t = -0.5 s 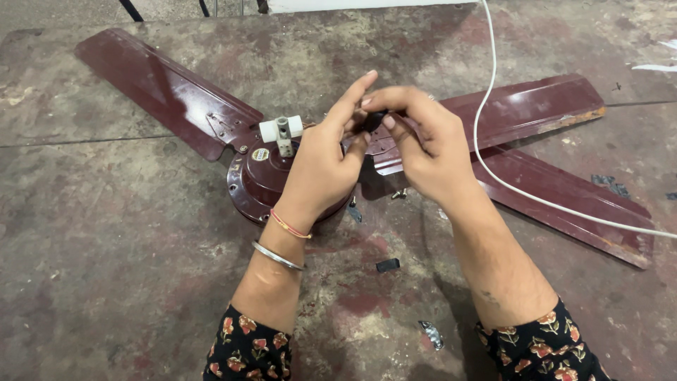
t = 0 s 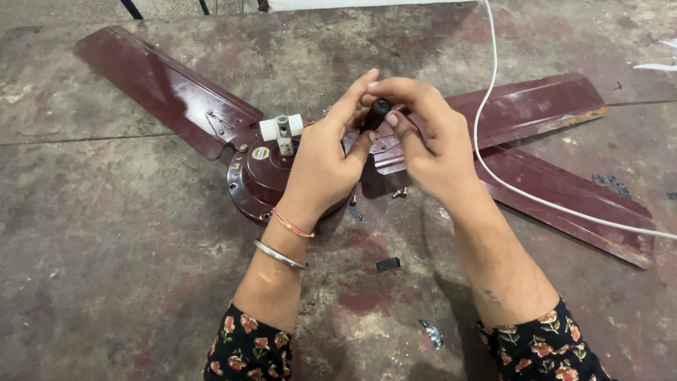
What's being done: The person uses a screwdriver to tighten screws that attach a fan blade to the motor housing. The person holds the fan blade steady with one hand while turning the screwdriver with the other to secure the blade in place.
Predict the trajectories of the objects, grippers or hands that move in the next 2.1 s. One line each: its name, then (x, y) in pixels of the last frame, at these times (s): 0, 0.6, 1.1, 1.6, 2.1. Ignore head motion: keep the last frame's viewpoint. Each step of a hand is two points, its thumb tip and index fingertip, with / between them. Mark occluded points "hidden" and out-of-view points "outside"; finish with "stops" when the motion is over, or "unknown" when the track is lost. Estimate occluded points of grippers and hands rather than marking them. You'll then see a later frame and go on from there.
left hand: (372, 135)/(370, 72) (378, 137)/(376, 80) (372, 140)/(378, 88) (371, 135)/(374, 92) (364, 140)/(374, 93)
right hand: (394, 114)/(377, 87) (401, 123)/(371, 102) (392, 117)/(383, 95) stops

